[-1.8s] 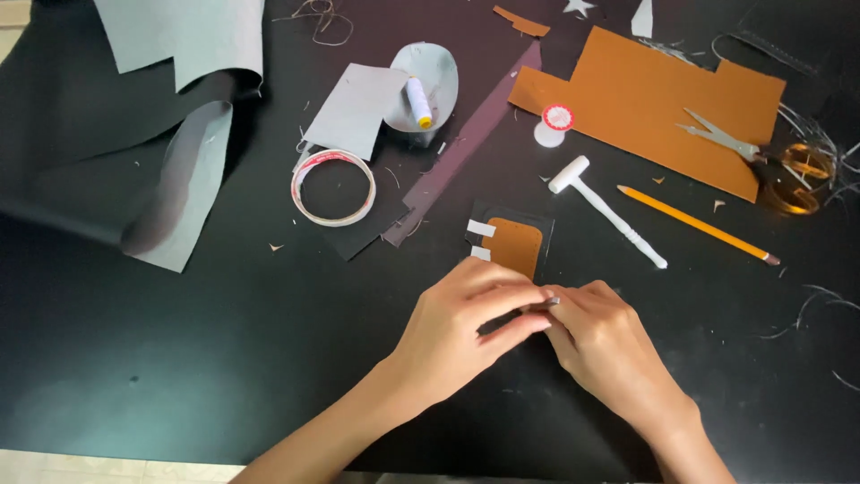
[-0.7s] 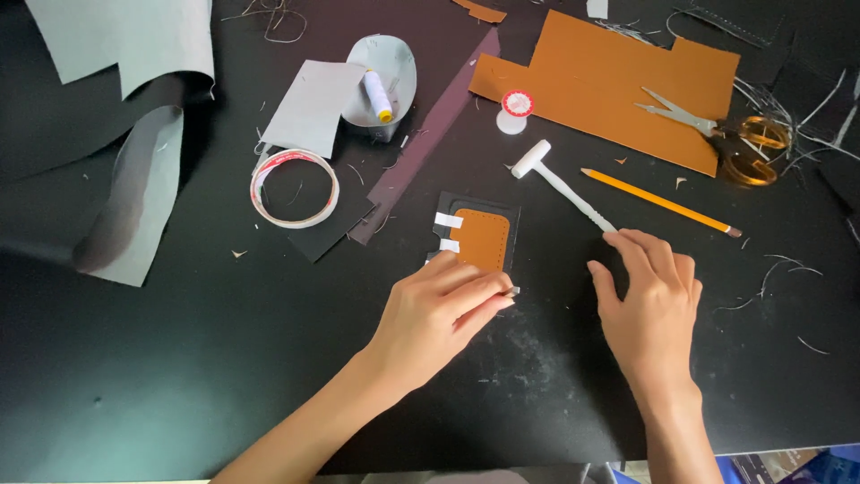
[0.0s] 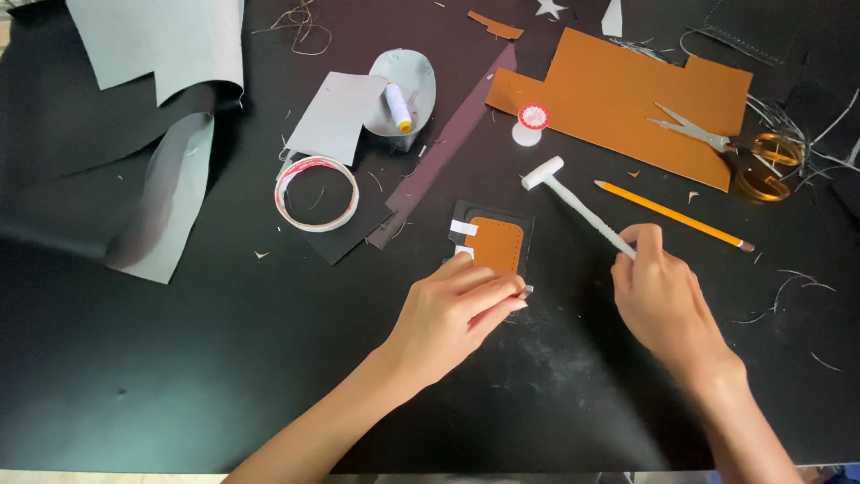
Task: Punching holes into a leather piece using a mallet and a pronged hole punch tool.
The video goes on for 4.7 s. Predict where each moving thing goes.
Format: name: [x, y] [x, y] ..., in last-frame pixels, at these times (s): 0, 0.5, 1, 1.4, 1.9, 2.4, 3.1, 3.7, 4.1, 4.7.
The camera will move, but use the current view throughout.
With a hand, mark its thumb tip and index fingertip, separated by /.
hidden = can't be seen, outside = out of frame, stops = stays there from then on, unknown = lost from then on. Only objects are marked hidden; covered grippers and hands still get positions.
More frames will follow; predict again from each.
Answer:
white mallet: [579, 208] [561, 214] stops
taped brown and black leather piece: [492, 250] [492, 250] [490, 254] [484, 262] [482, 261] [479, 263] [488, 256] stops
left hand: [519, 296]/[515, 295] [514, 299]/[521, 290] [504, 298]/[499, 300] [479, 318]/[467, 327] [478, 329]/[469, 331] [489, 346]/[493, 319] [497, 352]/[501, 316] [497, 352]/[500, 318] [496, 352]/[501, 318] [528, 304]/[526, 278]
right hand: [620, 256]/[626, 253] [566, 252]/[588, 226] [529, 292]/[532, 286] [539, 294]/[536, 291] [527, 293]/[522, 292] [525, 291]/[524, 285] [536, 291]/[531, 288] [544, 289]/[539, 290] [544, 291]/[539, 290] [533, 295]/[532, 291]

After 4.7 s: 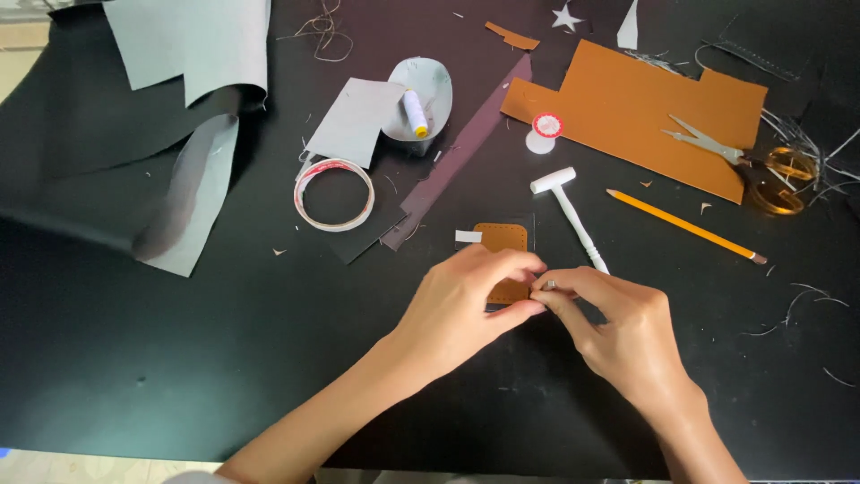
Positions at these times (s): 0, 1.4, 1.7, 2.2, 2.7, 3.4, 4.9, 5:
white mallet: [574, 218] [574, 218] [574, 218] [574, 218] [574, 218] [609, 216] [695, 287] [722, 309]
metal pronged hole punch: [542, 290] [539, 294] [543, 304] [541, 351] [567, 395] [546, 298] [530, 286] [529, 280]
left hand: [539, 304]/[537, 278] [544, 301]/[540, 297] [547, 311]/[546, 307] [532, 345]/[540, 352] [559, 420]/[569, 394] [545, 307]/[543, 301] [527, 297]/[528, 292] [526, 295]/[529, 290]
right hand: [544, 296]/[543, 292] [601, 275]/[605, 244] [604, 280]/[602, 254] [603, 322]/[598, 301] [626, 371]/[618, 359] [648, 260]/[658, 253] [746, 415]/[748, 385] [767, 452]/[795, 421]

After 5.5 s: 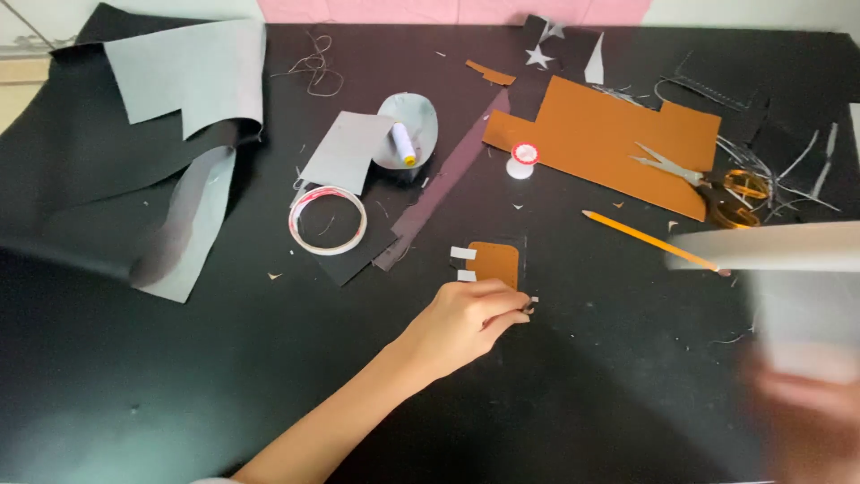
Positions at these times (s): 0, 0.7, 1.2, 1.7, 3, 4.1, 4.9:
white mallet: [813, 309] [837, 248] [806, 321] [649, 309] [625, 316] [534, 300] [564, 278]
metal pronged hole punch: [528, 305] [528, 304] [531, 308] [530, 306] [527, 310] [529, 298] [547, 300]
left hand: [525, 315]/[527, 309] [524, 315]/[530, 309] [527, 319]/[530, 318] [525, 318]/[531, 313] [522, 323]/[527, 320] [483, 342]/[487, 337] [477, 345]/[491, 331]
right hand: [736, 392]/[728, 382] [815, 389]/[783, 415] [785, 369]/[761, 382] [810, 373]/[802, 354] [711, 375]/[694, 373] [522, 311]/[526, 310] [552, 289]/[551, 289]

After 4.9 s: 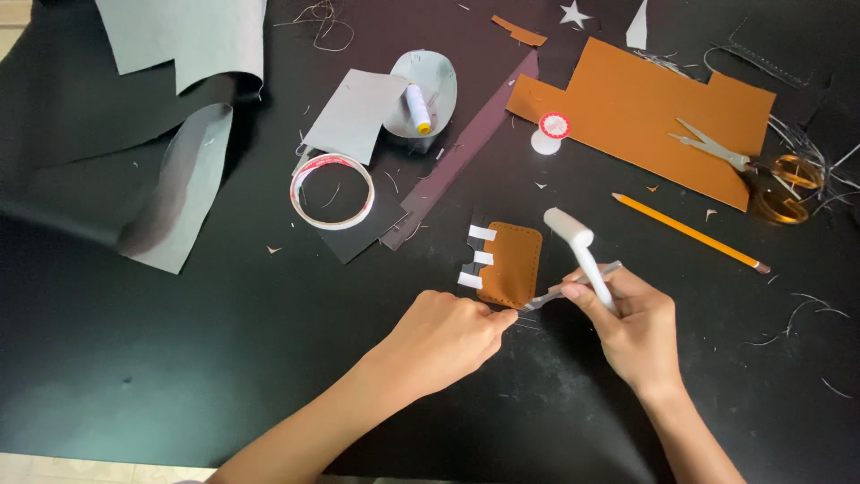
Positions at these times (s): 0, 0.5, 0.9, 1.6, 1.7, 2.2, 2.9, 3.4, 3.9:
white mallet: [589, 265] [578, 269] [570, 275] [536, 290] [533, 288] [532, 285] [529, 291] [542, 291] [526, 298]
metal pronged hole punch: [568, 288] [565, 291] [561, 294] [556, 291] [555, 289] [554, 285] [550, 291] [563, 296] [545, 301]
left hand: [489, 332]/[504, 318] [488, 335]/[500, 321] [489, 333]/[500, 320] [486, 324]/[477, 334] [485, 326]/[481, 332] [478, 311]/[472, 323] [489, 307]/[490, 317] [484, 318]/[484, 333] [527, 312]/[474, 317]
right hand: [574, 276]/[573, 276] [562, 286]/[562, 281] [552, 296]/[554, 287] [540, 305]/[545, 301] [538, 304]/[544, 303] [535, 305]/[544, 299] [533, 305]/[542, 307] [544, 309]/[552, 308] [539, 308]/[545, 309]

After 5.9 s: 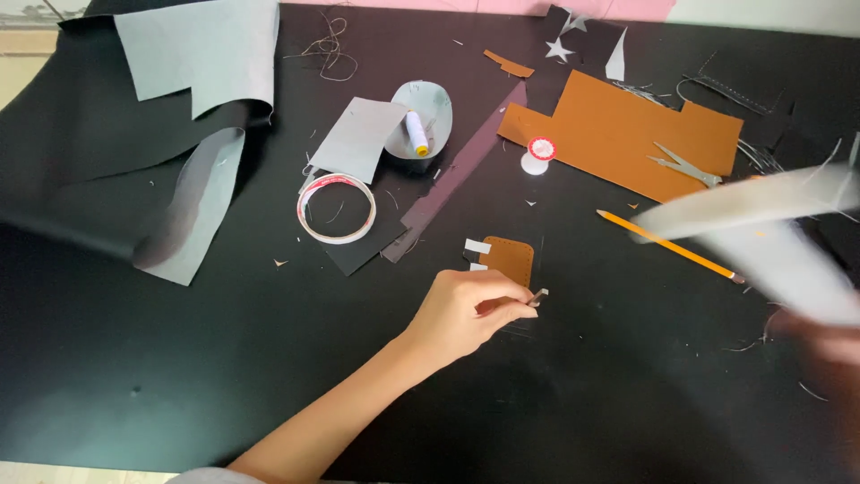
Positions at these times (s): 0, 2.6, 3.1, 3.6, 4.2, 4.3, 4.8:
white mallet: [779, 262] [618, 320] [839, 295] [842, 228] [589, 290] [563, 309] [572, 292]
left hand: [533, 313]/[530, 306] [528, 317]/[525, 310] [528, 318]/[523, 311] [527, 320]/[526, 311] [525, 314]/[518, 312] [518, 318]/[498, 318] [469, 324]/[465, 338]
right hand: [769, 323]/[776, 315] [744, 369]/[707, 364] [738, 368]/[712, 340] [762, 369]/[748, 353] [532, 317]/[537, 290] [522, 310]/[524, 305] [567, 308]/[558, 301]

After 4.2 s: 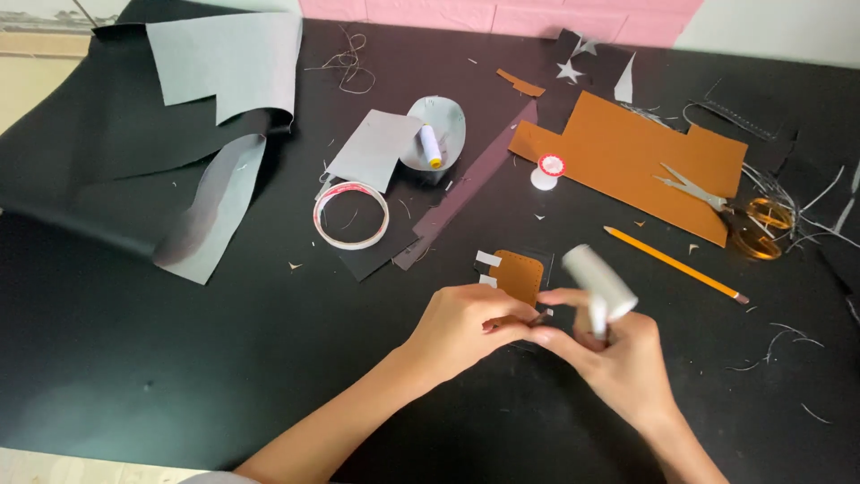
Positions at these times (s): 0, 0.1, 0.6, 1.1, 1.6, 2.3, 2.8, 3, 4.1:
white mallet: [598, 307] [572, 324] [580, 308] [590, 291] [595, 291] [576, 303] [548, 301] [546, 302] [579, 277]
metal pronged hole punch: [537, 317] [531, 316] [553, 317] [553, 315] [555, 316] [550, 318] [552, 298] stops
taped brown and black leather piece: [516, 281] [516, 281] [512, 290] [512, 289] [512, 290] [512, 290] [501, 286] [499, 285] [506, 285]
left hand: [534, 328]/[527, 326] [527, 331]/[507, 330] [477, 336]/[473, 349] [479, 339]/[476, 354] [483, 346]/[485, 359] [484, 347]/[497, 353] [495, 362]/[520, 338] [495, 364]/[524, 337] [471, 356]/[498, 329]
right hand: [541, 331]/[546, 304] [531, 323]/[533, 319] [574, 324]/[565, 316] [557, 313]/[557, 310] [559, 314]/[558, 311] [553, 319]/[553, 314] [540, 315]/[537, 305] [541, 315]/[534, 307] [560, 301]/[556, 302]

